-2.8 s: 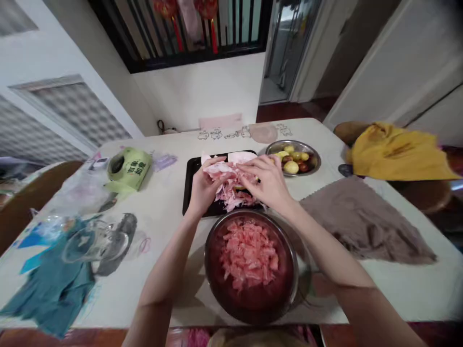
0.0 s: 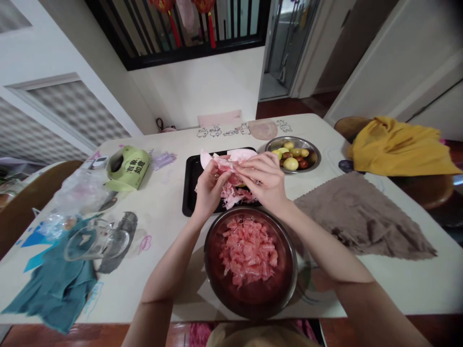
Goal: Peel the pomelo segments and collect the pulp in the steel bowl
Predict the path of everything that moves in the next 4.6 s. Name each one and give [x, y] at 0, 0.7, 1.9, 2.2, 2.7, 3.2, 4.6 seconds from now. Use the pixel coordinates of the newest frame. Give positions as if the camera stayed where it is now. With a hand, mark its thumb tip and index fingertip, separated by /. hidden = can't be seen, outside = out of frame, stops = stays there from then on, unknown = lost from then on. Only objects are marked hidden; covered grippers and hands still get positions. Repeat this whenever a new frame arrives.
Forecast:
pink pomelo segment: [228, 169] [234, 175] [241, 173] [245, 172] [239, 173] [232, 174] [258, 236]
pale pomelo membrane piece: [221, 166] [222, 176] [206, 182] [204, 182] [202, 188] stops
left hand: [233, 171]/[230, 159] [240, 181]/[238, 173] [234, 176]/[240, 169] [235, 180]/[242, 173] [235, 176]/[233, 174] [235, 172]/[234, 171] [239, 230]/[252, 220]
right hand: [237, 173]/[230, 171] [244, 166]/[240, 167] [243, 175]/[237, 170] [250, 170]/[246, 164] [253, 163]/[244, 163] [233, 182]/[232, 166] [262, 250]/[261, 227]

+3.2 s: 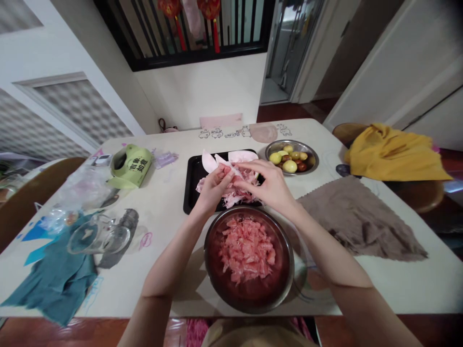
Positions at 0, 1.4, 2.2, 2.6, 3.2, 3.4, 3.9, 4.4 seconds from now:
pink pomelo segment: [234, 173] [257, 233] [254, 228] [251, 223] [245, 211] [238, 183] [232, 166] [231, 169]
left hand: [237, 172]/[235, 171] [239, 227]/[252, 218] [252, 242]/[254, 216] [248, 236]/[249, 212] [244, 223]/[243, 203] [237, 194]/[235, 177] [231, 175]/[229, 161] [233, 176]/[230, 163]
right hand: [235, 181]/[235, 166] [261, 246]/[261, 225] [253, 246]/[258, 223] [249, 239]/[254, 219] [246, 223]/[245, 205] [239, 193]/[235, 180] [235, 176]/[229, 161] [234, 177]/[226, 164]

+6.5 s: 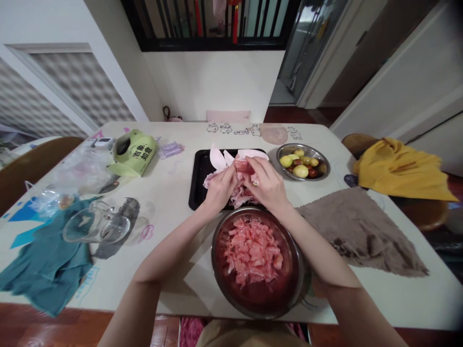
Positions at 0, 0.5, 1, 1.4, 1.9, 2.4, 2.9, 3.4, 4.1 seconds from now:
pink pomelo segment: [242, 168] [243, 168] [247, 173] [248, 173] [250, 173] [254, 171] [245, 173] [246, 176] [254, 206]
left hand: [237, 174]/[240, 164] [237, 175]/[242, 159] [239, 179]/[238, 180] [240, 184]/[245, 183] [237, 187]/[248, 188] [246, 181]/[244, 177] [247, 182]/[245, 155] [247, 179]/[249, 170] [264, 216]/[254, 203]
right hand: [249, 174]/[244, 157] [246, 174]/[241, 157] [250, 175]/[245, 162] [251, 175]/[247, 164] [254, 177]/[250, 167] [260, 169]/[258, 156] [250, 180]/[240, 163] [259, 189]/[255, 170] [271, 223]/[267, 220]

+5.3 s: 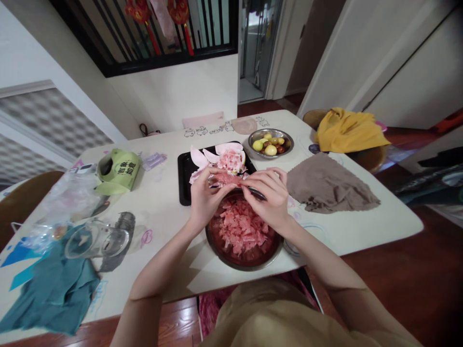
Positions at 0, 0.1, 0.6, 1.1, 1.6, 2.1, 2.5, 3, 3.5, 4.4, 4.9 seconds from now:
pink pomelo segment: [226, 179] [227, 180] [227, 179] [224, 173] [223, 177] [223, 177] [224, 177] [232, 180] [243, 183] [240, 190] [239, 192]
left hand: [234, 184]/[225, 175] [235, 185]/[225, 175] [236, 187]/[228, 175] [231, 180]/[222, 169] [228, 181]/[228, 172] [227, 181]/[228, 172] [231, 181]/[226, 172] [237, 189]/[230, 173] [241, 193]/[241, 177] [244, 196]/[247, 178] [238, 195]/[246, 180]
right hand: [245, 185]/[240, 187] [244, 184]/[240, 186] [245, 182]/[241, 187] [244, 165]/[244, 167] [247, 167]/[239, 171] [247, 176]/[238, 177] [243, 170]/[238, 169] [239, 187]/[238, 173] [245, 188]/[252, 177] [253, 185]/[250, 183] [252, 187]/[246, 184]

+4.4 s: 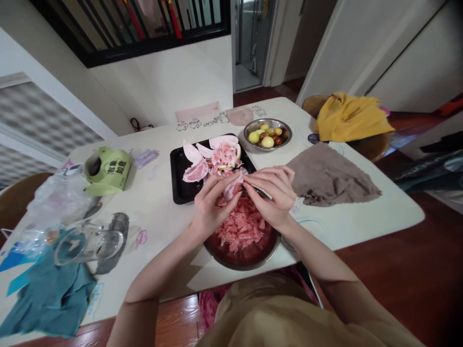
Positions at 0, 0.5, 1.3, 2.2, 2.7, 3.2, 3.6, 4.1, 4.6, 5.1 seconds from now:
left hand: [238, 194]/[240, 175] [232, 193]/[239, 177] [235, 200]/[243, 187] [238, 192]/[233, 174] [241, 196]/[239, 181] [240, 192]/[239, 177] [235, 189]/[237, 174] [235, 193]/[245, 184] [230, 195]/[236, 187] [236, 193]/[236, 186]
right hand: [246, 182]/[244, 181] [246, 184]/[239, 182] [246, 184]/[243, 187] [244, 180]/[241, 183] [248, 181]/[247, 186] [252, 174]/[250, 179] [248, 178]/[242, 178] [247, 182]/[242, 183] [244, 190]/[235, 189] [250, 177]/[244, 176]

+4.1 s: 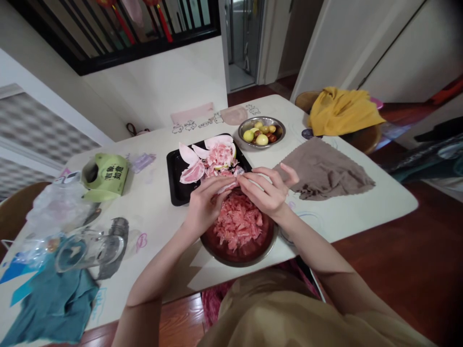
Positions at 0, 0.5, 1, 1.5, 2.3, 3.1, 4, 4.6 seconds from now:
pink pomelo segment: [228, 186] [227, 190] [227, 189] [211, 173] [211, 171] [211, 172] [211, 173] [215, 175]
left hand: [230, 191]/[239, 182] [226, 193]/[231, 186] [231, 192]/[231, 184] [215, 174]/[209, 169] [211, 172]/[207, 165] [214, 179]/[209, 164] [217, 180]/[212, 167] [221, 180]/[214, 164]
right hand: [241, 180]/[236, 182] [239, 188]/[229, 188] [243, 175]/[238, 174] [229, 156]/[230, 159] [218, 167]/[218, 165] [219, 177]/[219, 177] [221, 180]/[212, 171] [225, 175]/[218, 167]

